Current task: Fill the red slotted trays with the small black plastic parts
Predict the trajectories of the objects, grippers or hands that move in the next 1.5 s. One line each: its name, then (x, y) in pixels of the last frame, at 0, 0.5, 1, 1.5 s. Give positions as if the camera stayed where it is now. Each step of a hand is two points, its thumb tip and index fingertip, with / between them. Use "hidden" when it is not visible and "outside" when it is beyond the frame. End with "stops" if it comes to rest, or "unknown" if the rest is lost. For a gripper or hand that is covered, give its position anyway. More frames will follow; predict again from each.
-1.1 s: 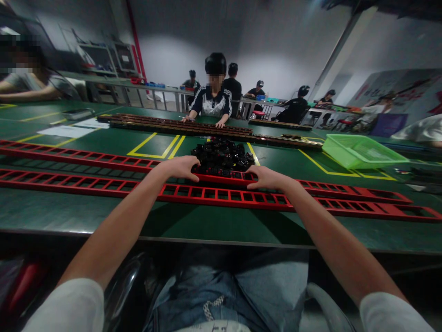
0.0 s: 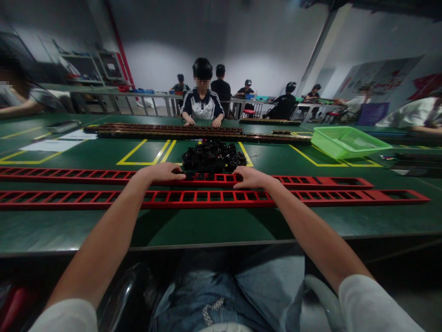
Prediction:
left hand: (185, 178)/(181, 177) (191, 171)/(186, 177) (189, 172)/(185, 176) (199, 179)/(202, 176)

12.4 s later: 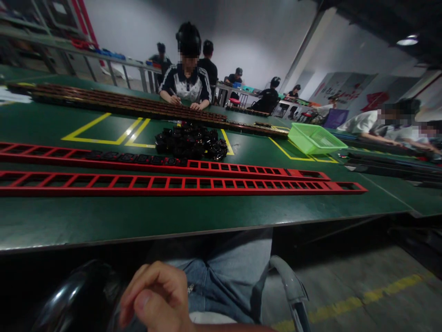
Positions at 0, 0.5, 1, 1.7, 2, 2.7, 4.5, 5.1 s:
right hand: (129, 300)/(126, 300) (132, 299)/(127, 304) (209, 145)/(202, 149) (220, 145)/(217, 143) (215, 153)/(216, 153) (201, 153)/(199, 145) (192, 128)/(172, 145) (209, 120)/(202, 147)

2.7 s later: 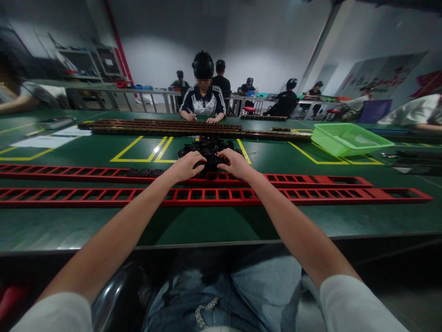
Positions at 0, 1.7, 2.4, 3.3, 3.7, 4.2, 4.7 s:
left hand: (203, 167)/(206, 164) (215, 165)/(228, 148) (239, 194)/(244, 175) (215, 164)/(205, 173) (206, 164)/(206, 169) (213, 171)/(219, 172) (211, 167)/(218, 168)
right hand: (219, 166)/(216, 158) (210, 148)/(193, 163) (224, 138)/(219, 162) (240, 155)/(241, 164) (239, 161)/(239, 161) (236, 166)/(236, 163) (237, 163)/(234, 161)

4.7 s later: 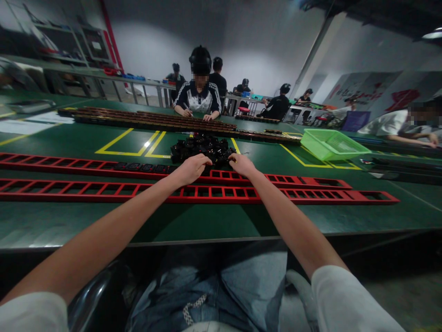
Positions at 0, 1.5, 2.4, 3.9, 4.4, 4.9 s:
left hand: (205, 164)/(212, 166) (207, 176)/(210, 169) (208, 175)/(211, 170) unknown

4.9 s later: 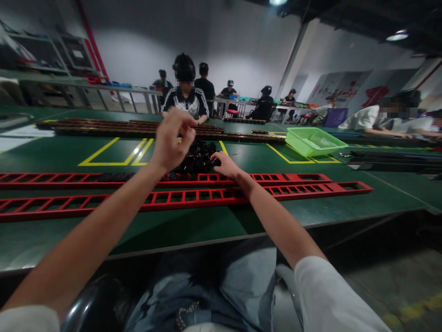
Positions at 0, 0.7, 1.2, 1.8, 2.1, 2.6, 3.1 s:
small black plastic part: (215, 163) (208, 164) (206, 169) (203, 173) (203, 174) (204, 174) (206, 177)
left hand: (195, 137)/(198, 132) (199, 178)/(200, 176) (196, 177)/(198, 174) (196, 172)/(200, 172) (198, 172)/(199, 173) (201, 178)/(200, 175) (201, 179)/(202, 174)
right hand: (217, 168)/(210, 162) (209, 170)/(204, 160) (207, 175)/(204, 167) (205, 180)/(203, 173) (204, 180)/(203, 173) (207, 170)/(205, 170) (214, 169)/(209, 166)

